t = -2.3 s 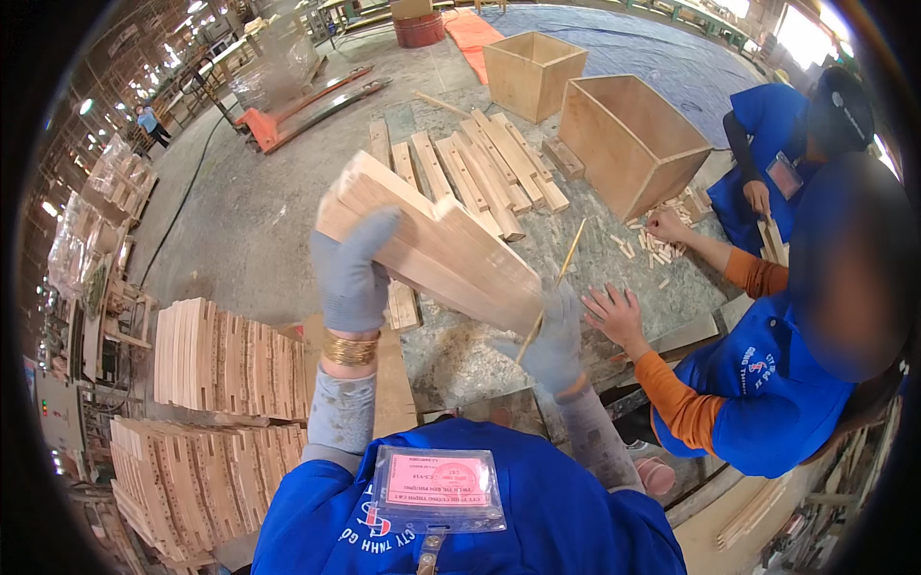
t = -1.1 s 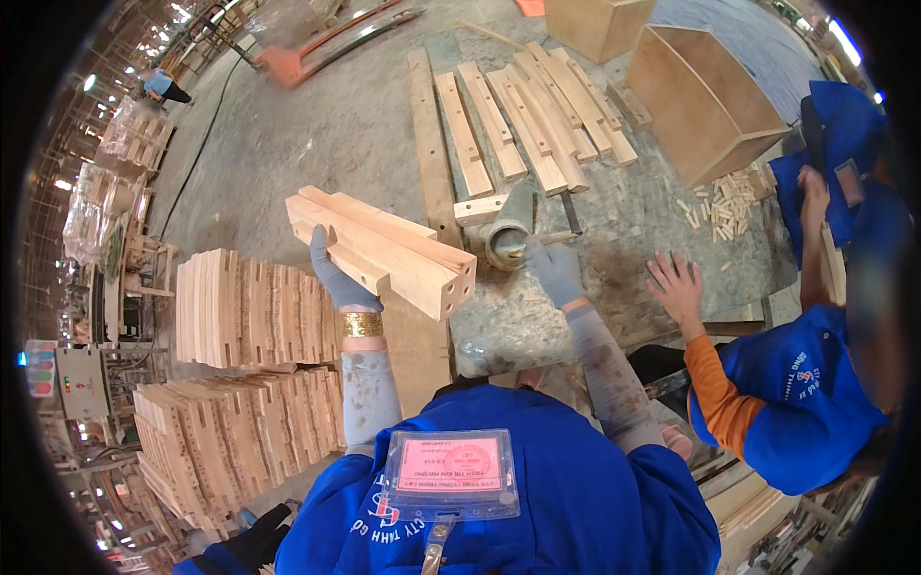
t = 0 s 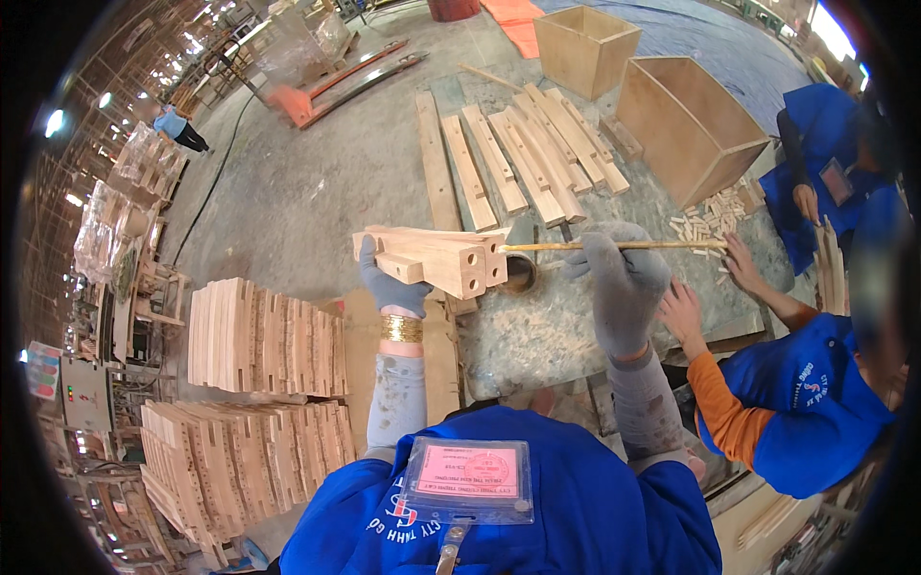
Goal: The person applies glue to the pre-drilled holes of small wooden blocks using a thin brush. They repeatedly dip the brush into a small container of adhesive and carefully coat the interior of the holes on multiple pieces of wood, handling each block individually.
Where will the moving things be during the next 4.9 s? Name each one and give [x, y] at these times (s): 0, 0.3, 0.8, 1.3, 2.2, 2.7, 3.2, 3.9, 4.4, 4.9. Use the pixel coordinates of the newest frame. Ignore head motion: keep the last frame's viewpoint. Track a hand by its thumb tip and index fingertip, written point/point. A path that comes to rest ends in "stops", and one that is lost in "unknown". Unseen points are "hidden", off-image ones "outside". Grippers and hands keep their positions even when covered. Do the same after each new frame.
thin wooden glue stick: [612, 246] [617, 257] [636, 240] [613, 263] [542, 282] [547, 300] [580, 238] [577, 266] [594, 260] [611, 304]
pair of drilled wooden blocks: [429, 259] [439, 258] [439, 257] [435, 252] [393, 269] [388, 273] [401, 265] [412, 260] [413, 254] [434, 242]
left hand: [365, 239]/[392, 226] [372, 238]/[401, 222] [371, 240]/[399, 223] [367, 235]/[393, 222] [330, 264]/[352, 253] [326, 268]/[345, 256] [339, 259]/[363, 247] [345, 248]/[374, 235] [344, 243]/[370, 232] [362, 226]/[391, 215]
right hand: [589, 239]/[585, 240] [573, 255]/[574, 253] [607, 240]/[603, 231] [578, 258]/[569, 260] [535, 278]/[536, 279] [549, 294]/[541, 292] [574, 244]/[570, 238] [539, 278]/[536, 265] [584, 252]/[572, 254] [576, 294]/[572, 287]

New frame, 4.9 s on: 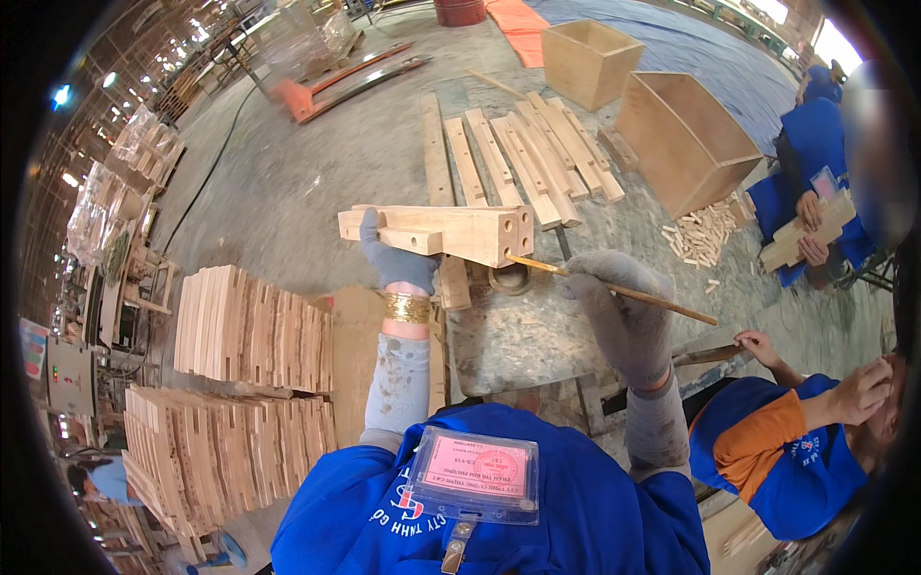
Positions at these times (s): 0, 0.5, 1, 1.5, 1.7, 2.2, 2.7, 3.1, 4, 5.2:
thin wooden glue stick: [612, 287] [607, 270] [538, 281] [589, 276] [631, 275] [696, 329] [731, 365] [688, 390] [613, 187] [674, 198]
pair of drilled wooden blocks: [436, 233] [432, 228] [414, 235] [417, 228] [450, 220] [550, 230] [611, 242] [660, 245] [664, 359] [664, 359]
pair of drilled wooden blocks: [577, 145] [577, 145] [577, 145] [577, 145] [577, 145] [577, 145] [577, 145] [577, 145] [558, 126] [599, 249]
left hand: [368, 211]/[396, 204] [366, 212]/[390, 206] [350, 221]/[375, 216] [357, 213]/[382, 207] [383, 198]/[409, 192] [464, 178]/[492, 175] [525, 186]/[537, 181] [643, 236]/[648, 242] [579, 186]/[586, 183] [615, 212]/[586, 170]
right hand: [580, 278]/[576, 270] [595, 273]/[589, 267] [526, 282]/[525, 279] [592, 270]/[576, 273] [636, 272]/[620, 267] [679, 316]/[677, 309] [729, 359]/[728, 340] [712, 375]/[701, 365] [600, 202]/[605, 185] [633, 190]/[665, 187]

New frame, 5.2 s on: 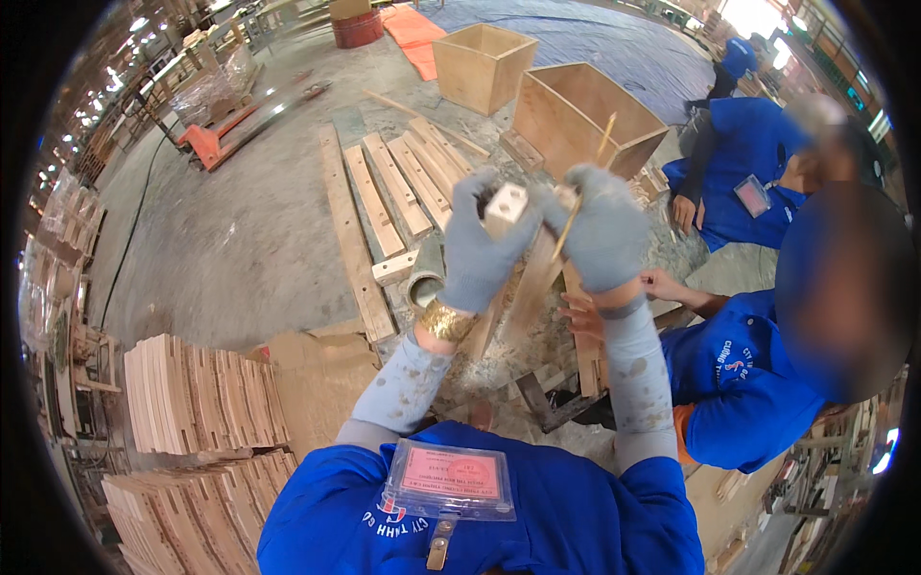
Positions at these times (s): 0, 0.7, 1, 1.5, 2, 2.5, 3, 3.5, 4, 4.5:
thin wooden glue stick: [583, 190] [556, 291] [500, 293] [461, 290] [462, 315] [477, 288] [475, 281] [535, 196] [490, 171] [478, 166]
pair of drilled wooden blocks: [521, 252] [480, 322] [398, 353] [377, 344] [372, 352] [381, 333] [373, 336] [416, 307] [440, 302] [443, 302]
left hand: [530, 215]/[496, 183] [502, 336]/[468, 270] [417, 353]/[354, 309] [403, 347]/[307, 299] [393, 368]/[349, 325] [408, 344]/[365, 309] [409, 345]/[370, 311] [455, 328]/[417, 284] [476, 323]/[441, 281] [479, 325]/[443, 283]
right hand: [543, 191]/[573, 182] [541, 304]/[531, 271] [487, 290]/[479, 289] [450, 291]/[449, 299] [463, 312]/[455, 309] [484, 279]/[478, 288] [483, 284]/[476, 286] [540, 177]/[524, 181] [444, 201]/[468, 197] [441, 194]/[474, 199]

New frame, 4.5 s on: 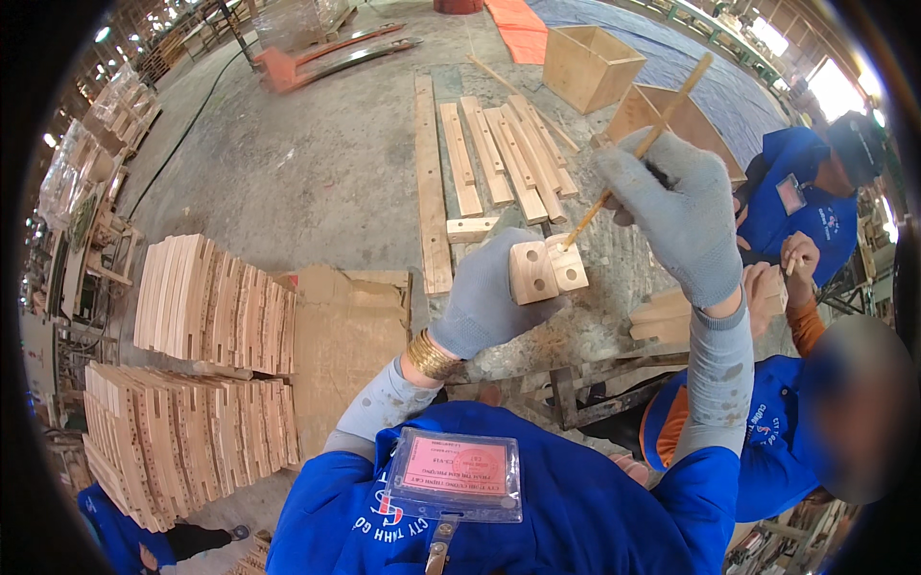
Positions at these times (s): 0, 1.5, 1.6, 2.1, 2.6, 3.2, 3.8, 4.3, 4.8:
thin wooden glue stick: [639, 151] [674, 206] [675, 208] [691, 221] [674, 208] [556, 261] [529, 290] [526, 289] [547, 268]
pair of drilled wooden blocks: [547, 269] [556, 273] [556, 271] [553, 272] [551, 266] [451, 271] [451, 277] stops
left hand: [563, 303]/[541, 251] [570, 305]/[549, 255] [570, 304]/[549, 255] [570, 305]/[547, 254] [567, 303]/[547, 250] [485, 285]/[440, 242] [488, 292]/[443, 252] stops
right hand: [601, 162]/[619, 179] [690, 184]/[672, 189] [695, 188]/[676, 192] [674, 209]/[667, 210] [634, 221]/[636, 219] [544, 258]/[542, 257] [525, 282]/[521, 276] [535, 287]/[525, 285] [555, 264]/[544, 261]

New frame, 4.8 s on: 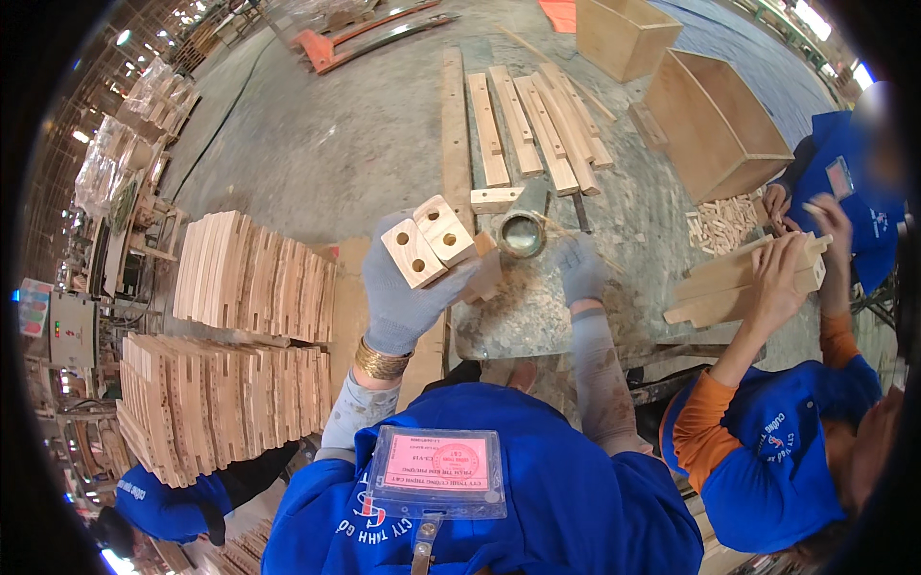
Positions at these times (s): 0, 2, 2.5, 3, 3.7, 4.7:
thin wooden glue stick: [576, 241] [550, 275] [590, 215] [507, 100] [479, 97] [498, 141]
pair of drilled wooden blocks: [439, 250] [447, 251] [461, 233] [504, 214] stops
left hand: [479, 266]/[430, 223] [488, 269]/[444, 225] [495, 259]/[451, 212] [526, 245]/[488, 198] stops
right hand: [583, 238]/[573, 235] [550, 269]/[544, 261] [603, 217]/[591, 219] [452, 145]/[471, 135] [436, 142]/[468, 136] [442, 199]/[479, 186]

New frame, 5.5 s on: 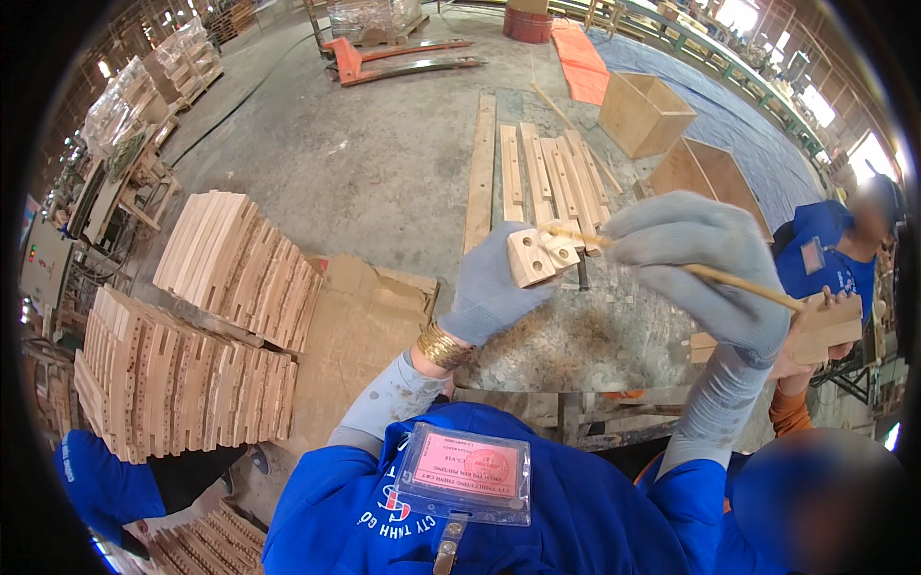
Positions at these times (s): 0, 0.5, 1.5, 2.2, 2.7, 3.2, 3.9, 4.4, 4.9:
thin wooden glue stick: [679, 266] [577, 277] [579, 290] [558, 312] [553, 306] [611, 286] [623, 278] [613, 284] [605, 288]
pair of drilled wooden blocks: [545, 253] [481, 215] [427, 256] [421, 246] [434, 246] [456, 230] [458, 225] [462, 223] [457, 217]
left hand: [559, 280]/[532, 235] [476, 177]/[469, 153] [402, 244]/[437, 233] [389, 213]/[412, 211] [401, 210]/[424, 212] [417, 186]/[441, 190] [416, 182]/[446, 185] [418, 179]/[444, 181] [412, 173]/[440, 178]
right hand: [664, 258]/[645, 249] [498, 323]/[570, 262] [575, 285]/[567, 282] [555, 305]/[549, 301] [564, 312]/[555, 311] [602, 281]/[601, 276] [621, 272]/[606, 272] [598, 275]/[592, 274] [594, 281]/[594, 271]

